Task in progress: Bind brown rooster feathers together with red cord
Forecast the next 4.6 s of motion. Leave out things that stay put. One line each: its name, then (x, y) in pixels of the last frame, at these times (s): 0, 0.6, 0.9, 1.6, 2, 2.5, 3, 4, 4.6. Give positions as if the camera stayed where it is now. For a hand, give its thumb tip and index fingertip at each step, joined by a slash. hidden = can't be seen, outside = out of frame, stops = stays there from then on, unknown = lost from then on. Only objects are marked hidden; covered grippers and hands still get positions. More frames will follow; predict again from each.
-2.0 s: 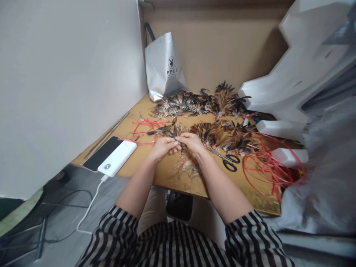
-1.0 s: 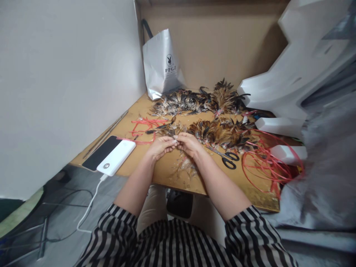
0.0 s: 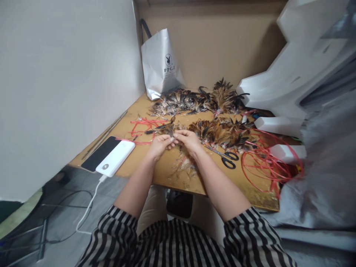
small bunch of brown rooster feathers: (170, 131) (167, 131) (159, 121) (163, 128) (167, 128) (169, 130) stops
left hand: (175, 140)/(177, 141) (173, 138)/(175, 138) (164, 128)/(165, 127) (166, 134)/(167, 132) (169, 135)/(171, 134) (173, 136)/(174, 138) (172, 136)/(174, 138) (175, 139)/(176, 141) (173, 139)/(173, 142)
right hand: (174, 135)/(175, 135) (178, 133)/(179, 134) (185, 133)/(184, 134) (182, 137)/(182, 139) (183, 132)/(186, 132) (176, 134)/(177, 135) (176, 132)/(177, 135) (174, 134)/(177, 137) (173, 135)/(174, 136)

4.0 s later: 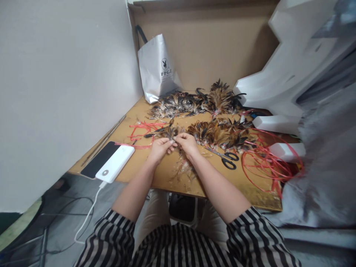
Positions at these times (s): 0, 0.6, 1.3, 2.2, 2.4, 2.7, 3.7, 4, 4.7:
small bunch of brown rooster feathers: (171, 134) (169, 134) (170, 134) (169, 135) (168, 134) (168, 134) (170, 134) (165, 132) (164, 131)
left hand: (175, 142)/(176, 144) (172, 142)/(173, 145) (174, 141)/(175, 145) (174, 142)/(174, 145) (173, 142)/(174, 146) (175, 144)/(176, 147) (172, 142)/(173, 142) (168, 138)/(169, 138) (166, 137)/(167, 136)
right hand: (173, 137)/(176, 139) (172, 138)/(173, 139) (177, 133)/(176, 138) (173, 138)/(174, 139) (171, 139)/(173, 143) (171, 139)/(174, 144) (176, 133)/(175, 136) (181, 132)/(180, 132) (180, 140)/(179, 140)

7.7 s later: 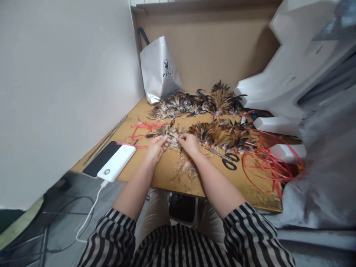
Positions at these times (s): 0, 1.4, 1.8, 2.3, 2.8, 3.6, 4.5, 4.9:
left hand: (168, 137)/(168, 138) (170, 139)/(170, 139) (170, 139)/(170, 139) (172, 140)/(172, 141) (173, 141)/(173, 144) stops

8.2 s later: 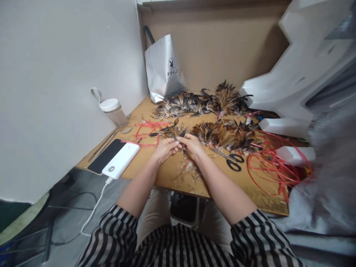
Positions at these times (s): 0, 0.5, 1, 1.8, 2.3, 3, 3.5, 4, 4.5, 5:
right hand: (177, 137)/(181, 140) (181, 134)/(182, 137) (183, 142)/(184, 144) (187, 135)/(189, 134) (184, 137)/(185, 137) (182, 137)/(183, 139) stops

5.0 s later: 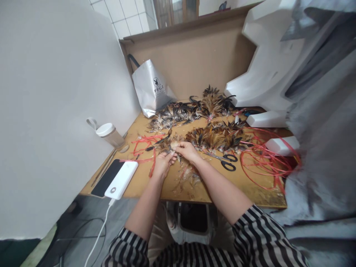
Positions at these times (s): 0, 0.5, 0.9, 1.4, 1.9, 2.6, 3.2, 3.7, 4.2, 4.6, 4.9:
right hand: (173, 148)/(175, 151) (173, 150)/(175, 152) (176, 146)/(176, 147) (176, 151)/(177, 152) (181, 152)/(180, 154) (174, 146)/(175, 148) (172, 150)/(173, 150) stops

